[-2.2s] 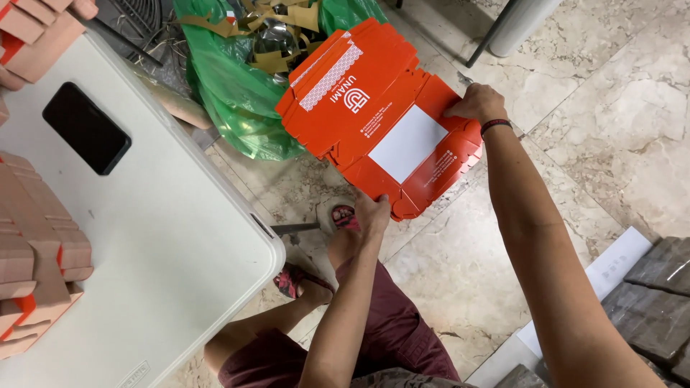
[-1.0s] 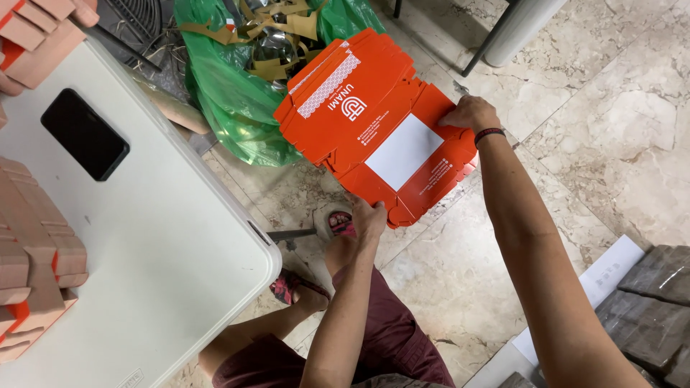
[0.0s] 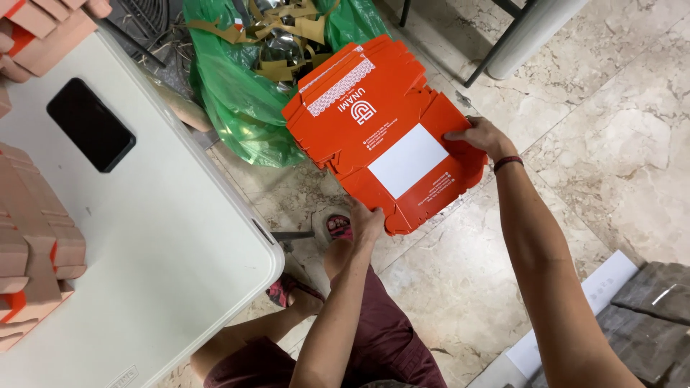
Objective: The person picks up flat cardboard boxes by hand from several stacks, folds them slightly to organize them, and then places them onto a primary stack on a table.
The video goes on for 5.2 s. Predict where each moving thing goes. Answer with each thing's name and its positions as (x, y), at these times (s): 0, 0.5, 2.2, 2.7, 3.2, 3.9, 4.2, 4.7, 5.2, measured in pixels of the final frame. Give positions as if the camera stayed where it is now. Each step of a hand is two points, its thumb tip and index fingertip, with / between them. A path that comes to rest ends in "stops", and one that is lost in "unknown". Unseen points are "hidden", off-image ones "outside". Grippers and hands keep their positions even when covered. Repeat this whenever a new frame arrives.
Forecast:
thick bundle of flat red cardboard boxes: (384, 134) (384, 134) (647, 312) (524, 355) outside outside outside outside outside
left hand: (380, 212)/(348, 197) (381, 212)/(349, 198) (453, 266)/(462, 259) (366, 327)/(355, 284) outside outside outside outside outside
right hand: (443, 136)/(452, 125) (445, 134)/(463, 128) outside unknown

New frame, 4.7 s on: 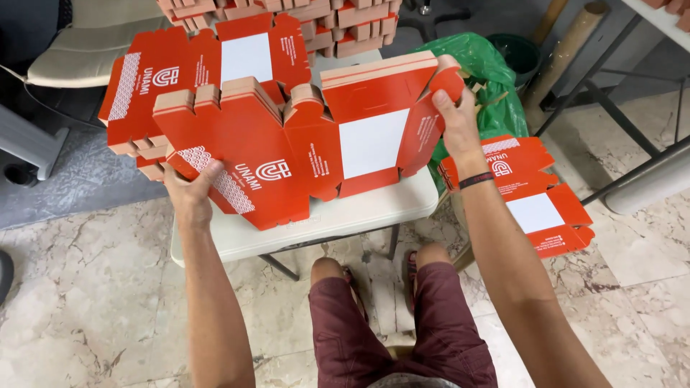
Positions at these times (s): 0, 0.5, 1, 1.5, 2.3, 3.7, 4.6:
thick bundle of flat red cardboard boxes: (313, 149) (311, 149) (321, 147) (367, 245) (366, 331) (342, 330) (334, 342)
left hand: (234, 163)/(197, 141) (236, 164)/(203, 148) (243, 173)/(215, 157) (272, 270)/(254, 266) (298, 320)/(302, 317) (274, 326)/(268, 314) (306, 287)/(313, 304)
right hand: (419, 95)/(421, 89) (411, 93)/(423, 98) (418, 91)/(432, 81) (470, 190)/(492, 214) (416, 259)/(439, 247) (362, 286)/(392, 268) (318, 315)/(351, 306)

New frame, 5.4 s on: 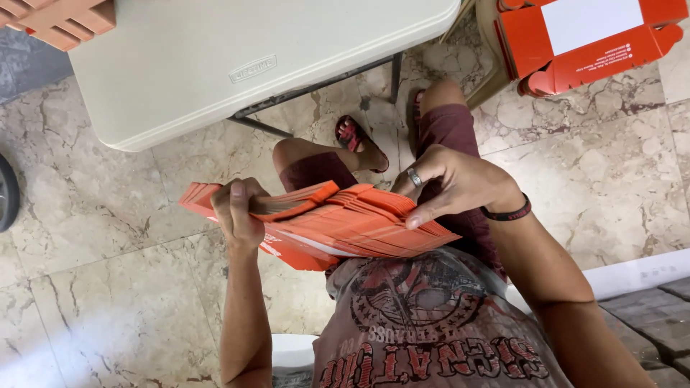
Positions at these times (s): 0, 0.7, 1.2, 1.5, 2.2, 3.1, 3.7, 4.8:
left hand: (239, 185)/(265, 210) (230, 209)/(263, 227) (230, 204)/(260, 223) (231, 204)/(259, 223) (232, 201)/(259, 220) (237, 202)/(260, 223) (239, 198)/(262, 217) (236, 200)/(247, 225)
right hand: (408, 235)/(385, 212) (396, 201)/(373, 176) (400, 241)/(372, 196) (396, 232)/(371, 196) (384, 247)/(360, 202) (380, 189)/(358, 187) (381, 240)/(355, 186) (376, 236)/(350, 186)

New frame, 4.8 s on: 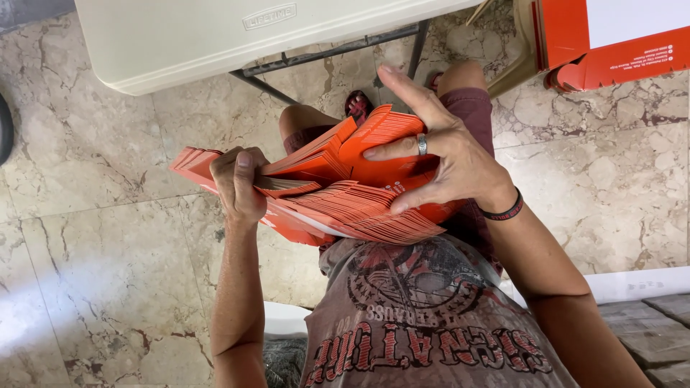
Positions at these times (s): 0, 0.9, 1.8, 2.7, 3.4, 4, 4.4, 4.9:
left hand: (244, 154)/(252, 184) (246, 152)/(255, 183) (246, 153)/(257, 182) (247, 152)/(259, 180) (249, 150)/(262, 179) (250, 152)/(261, 181) (250, 152)/(262, 179) (252, 149)/(267, 177)
right hand: (389, 210)/(369, 154) (390, 199)/(365, 155) (378, 161)/(360, 144) (380, 214)/(358, 157) (377, 158)/(351, 152) (373, 215)/(354, 156) (371, 195)/(356, 157) (377, 194)/(352, 158)

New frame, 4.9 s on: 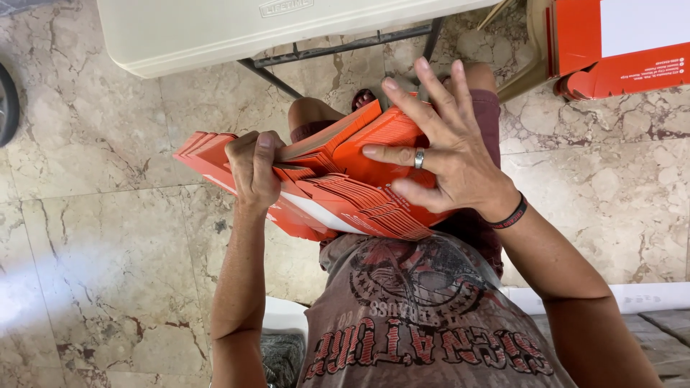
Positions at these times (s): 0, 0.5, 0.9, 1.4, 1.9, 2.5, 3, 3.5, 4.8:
thick bundle of flat red cardboard boxes: (319, 178) (320, 178) (319, 178) (317, 176) (318, 177) (327, 177) (366, 155) (366, 145) (373, 141)
thin bunch of flat red cardboard boxes: hidden hidden hidden hidden hidden hidden hidden (370, 152) outside
left hand: (264, 135)/(276, 165) (264, 135)/(277, 164) (264, 136)/(277, 164) (267, 133)/(283, 159) (269, 133)/(282, 160) (310, 90)/(314, 118) (450, 35)/(419, 59) (448, 21)/(444, 30) (296, 118)/(300, 118)
right hand: (386, 186)/(364, 148) (379, 203)/(366, 150) (376, 172)/(365, 152) (383, 190)/(362, 154) (374, 205)/(361, 153) (408, 151)/(403, 153) (451, 116)/(468, 107) (448, 137)/(452, 147) outside

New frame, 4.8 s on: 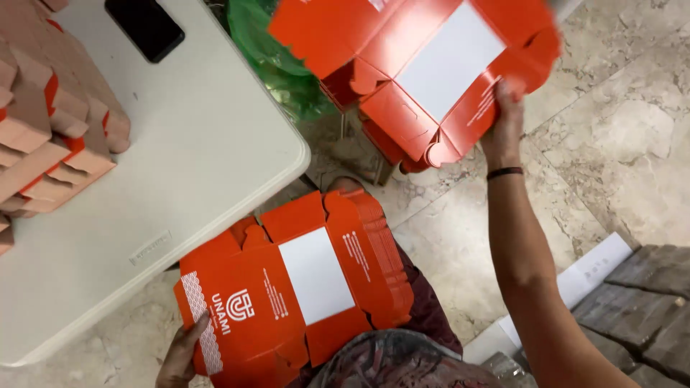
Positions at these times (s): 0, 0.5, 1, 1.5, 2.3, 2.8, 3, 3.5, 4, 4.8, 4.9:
thick bundle of flat red cardboard boxes: (289, 291) (288, 286) (294, 291) (274, 341) (26, 193) (37, 196) (39, 194) (71, 182) outside outside outside
thin bunch of flat red cardboard boxes: (415, 43) (404, 87) (404, 97) stops
left hand: (209, 316)/(216, 308) (208, 311)/(218, 303) (208, 300)/(223, 302) outside/(172, 385) outside outside outside outside outside outside outside
right hand: (498, 89)/(498, 80) (457, 118)/(457, 120) (360, 226)/(362, 219) (361, 267)/(360, 230) (184, 69)/(165, 24) (249, 74)/(221, 44) (236, 89)/(242, 55) (240, 83)/(253, 97) (97, 8)/(127, 28) outside outside

